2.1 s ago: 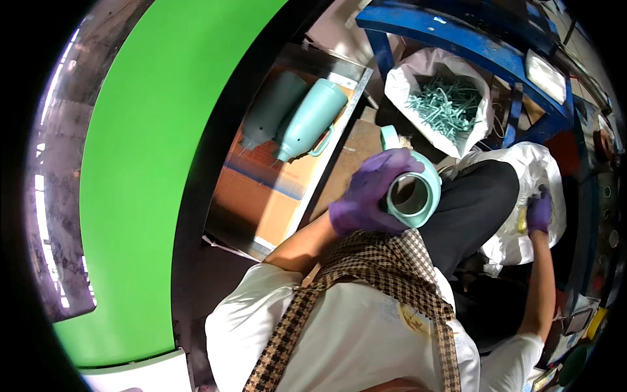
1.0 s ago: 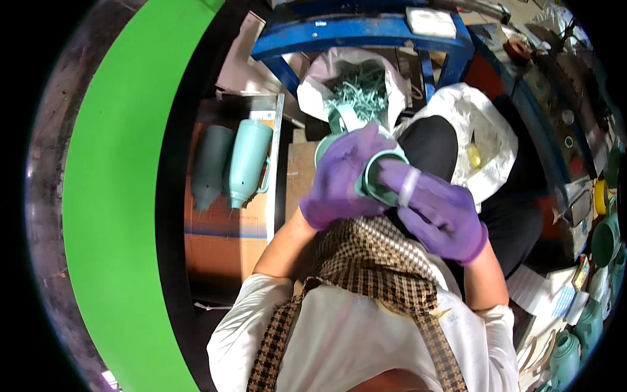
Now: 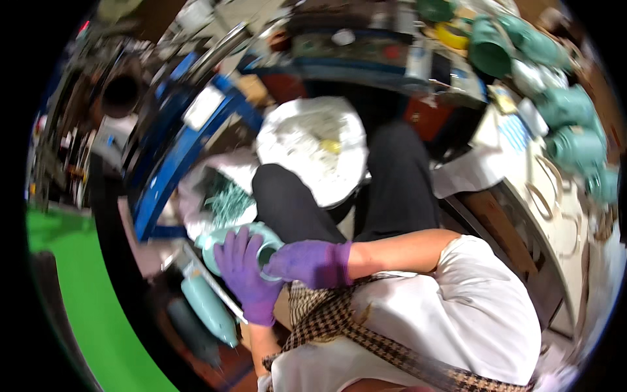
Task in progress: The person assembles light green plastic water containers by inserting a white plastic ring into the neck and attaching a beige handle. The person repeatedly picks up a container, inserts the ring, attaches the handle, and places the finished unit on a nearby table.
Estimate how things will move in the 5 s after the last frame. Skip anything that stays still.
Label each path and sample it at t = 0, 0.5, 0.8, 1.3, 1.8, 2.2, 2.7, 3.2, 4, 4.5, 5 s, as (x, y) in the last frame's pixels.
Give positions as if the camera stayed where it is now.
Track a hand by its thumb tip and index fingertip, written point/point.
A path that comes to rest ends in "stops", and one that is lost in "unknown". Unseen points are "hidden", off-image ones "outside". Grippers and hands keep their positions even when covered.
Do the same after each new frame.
light green plastic container: (240, 248) (305, 197) (289, 210) (258, 225) (275, 204) (280, 200) (256, 214) (169, 222) (122, 84) (119, 53) (119, 53)
light green plastic container: outside outside outside outside outside outside outside outside outside (281, 60) (294, 214)
blue and white sticker: hidden hidden hidden hidden hidden (287, 154) (273, 155) hidden hidden hidden hidden
left hand: (280, 254)/(254, 236) (323, 293)/(344, 278) (325, 270)/(354, 268) (336, 263)/(352, 262) (319, 267)/(350, 263) (334, 271)/(359, 265) (317, 277)/(338, 269) (209, 288)/(184, 275) (135, 119)/(140, 86) (285, 152)/(277, 111) (237, 127)/(252, 115)
right hand: (288, 276)/(271, 276) (499, 135)/(504, 131) (497, 125)/(501, 125) (502, 121)/(506, 119) (505, 121)/(507, 117) (291, 140)/(297, 140) (276, 150)/(277, 120) (233, 163)/(222, 124) (343, 8)/outside (297, 165)/(277, 70) (574, 241)/(583, 260)

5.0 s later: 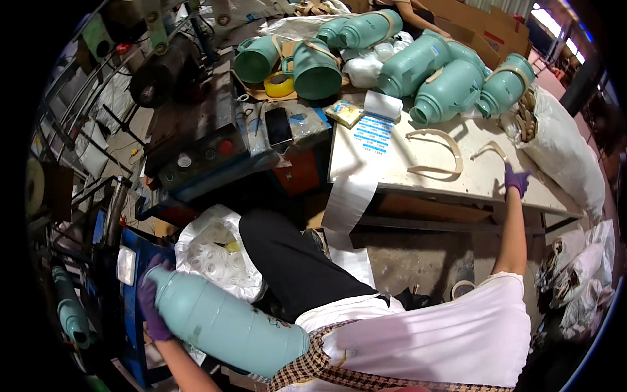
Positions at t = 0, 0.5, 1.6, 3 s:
light green plastic container: (71, 309) (71, 309) (71, 309) (65, 274)
light green plastic container: (227, 321) (239, 307) (235, 306) (403, 38)
beige plastic handle: (492, 148) (391, 91) (118, 267) hidden
left hand: (149, 280)/(155, 264) (160, 264)/(174, 248) (144, 299)/(143, 269) (95, 280)/(77, 256)
right hand: (504, 163)/(526, 168) (425, 151)/(420, 141) (182, 274)/(154, 238) (401, 56)/(397, 42)

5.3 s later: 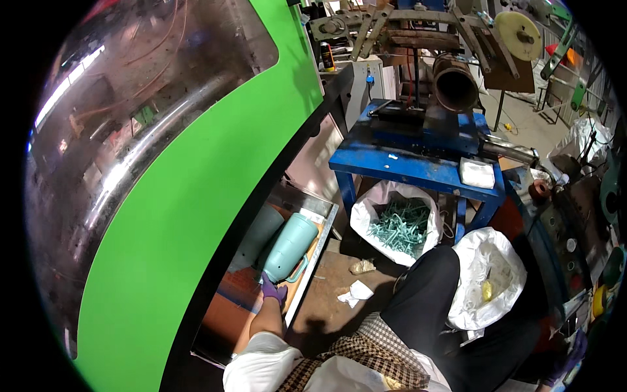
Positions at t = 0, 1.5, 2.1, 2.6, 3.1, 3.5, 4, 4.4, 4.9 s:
light green plastic container: (289, 248) (407, 212) (377, 292) (400, 288) (416, 280) (443, 259) (461, 299) (463, 299) (451, 311)
blue and white sticker: hidden hidden hidden hidden hidden hidden hidden (503, 284) (486, 282)
left hand: (267, 272)/(270, 273) (404, 235)/(372, 174) (388, 311)/(379, 272) (417, 317)/(424, 254) (429, 325)/(444, 281) (405, 339)/(426, 340) (401, 368)/(422, 373) (408, 362)/(429, 372) (380, 368)/(399, 325)

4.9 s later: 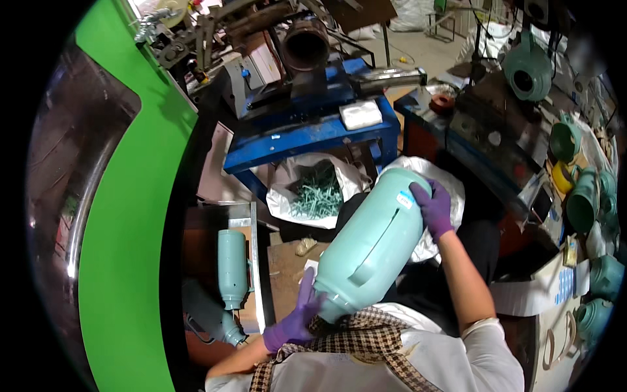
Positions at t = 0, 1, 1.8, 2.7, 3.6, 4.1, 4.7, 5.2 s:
light green plastic container: (527, 69) (527, 69) (398, 227) (406, 239) (421, 254) (444, 248) (544, 214) (586, 192)
light green plastic container: (374, 243) (311, 28) (301, 39) stops
beige plastic handle: (559, 338) (559, 338) (559, 338) (471, 122) (452, 127) (439, 321) hidden hidden
left hand: (341, 323)/(330, 277) (300, 52)/(324, 48) (429, 164)/(418, 149) (419, 162)/(422, 162) (405, 218)/(419, 213) (426, 294)/(457, 265) (325, 234)/(321, 223) (232, 281)/(232, 290)
right hand: (411, 172)/(417, 170) (516, 123)/(522, 89) (558, 289)/(585, 268) (489, 185)/(492, 158) (488, 181)/(458, 150) (518, 204)/(511, 188) unknown

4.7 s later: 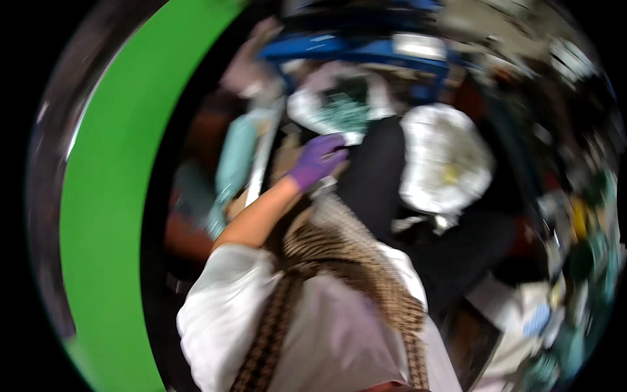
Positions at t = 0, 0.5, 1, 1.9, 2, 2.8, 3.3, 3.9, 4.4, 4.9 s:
light green plastic container: (552, 247) (590, 257) hidden hidden hidden hidden hidden hidden hidden hidden
light green plastic container: outside outside outside (518, 84) (570, 92) (598, 103) stops
light green plastic container: (236, 157) (236, 157) (236, 157) (236, 157) (236, 157) (236, 157) (240, 155) (227, 139) (323, 134) (343, 89)
left hand: (342, 156)/(343, 143) (233, 179)/(230, 190) (292, 103)/(265, 81) (433, 51)/(443, 48) (525, 75)/(525, 61) (572, 126)/(574, 118) (231, 198)/(242, 200) (221, 150)/(214, 149) (371, 204)/(374, 155) (352, 124)/(343, 79)
right hand: (573, 346)/(578, 345) (579, 262)/(589, 256) (492, 199)/(494, 176) (518, 321)/(530, 320) (517, 321)/(527, 319) (519, 327)/(527, 324) (537, 310)/(544, 308) (486, 236)/(488, 218) (348, 206)/(357, 177) (402, 177)/(405, 155)

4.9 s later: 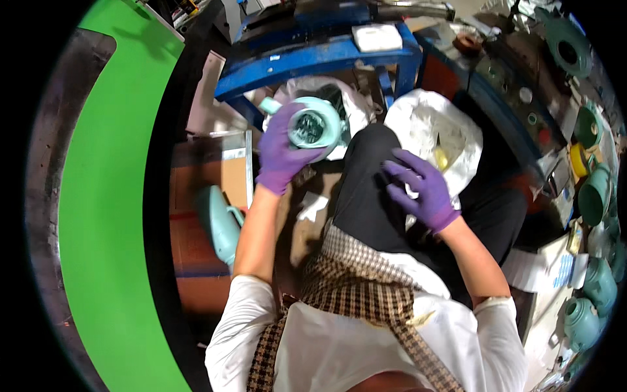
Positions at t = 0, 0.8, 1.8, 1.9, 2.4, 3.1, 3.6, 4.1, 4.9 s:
light green plastic container: (568, 47) (568, 47) (568, 47) (568, 47) (568, 47) (568, 47) (568, 47) (569, 45) (417, 180)
light green plastic container: (312, 125) (297, 198) (279, 194) (283, 196) (266, 107) outside outside stops
left hand: (329, 150)/(306, 106) (317, 230)/(288, 184) (359, 222)/(364, 174) (362, 228)/(368, 182) (201, 170)/(209, 160) outside outside/(330, 11) (376, 174)/(376, 153) (440, 85)/(444, 84)
right hand: (396, 187)/(393, 164) (435, 135)/(439, 133) (363, 213)/(355, 209) (366, 222)/(350, 210) (429, 211)/(414, 204) (407, 197)/(398, 191) (432, 178)/(435, 153) (567, 69)/(566, 64) (551, 339)/(559, 343)

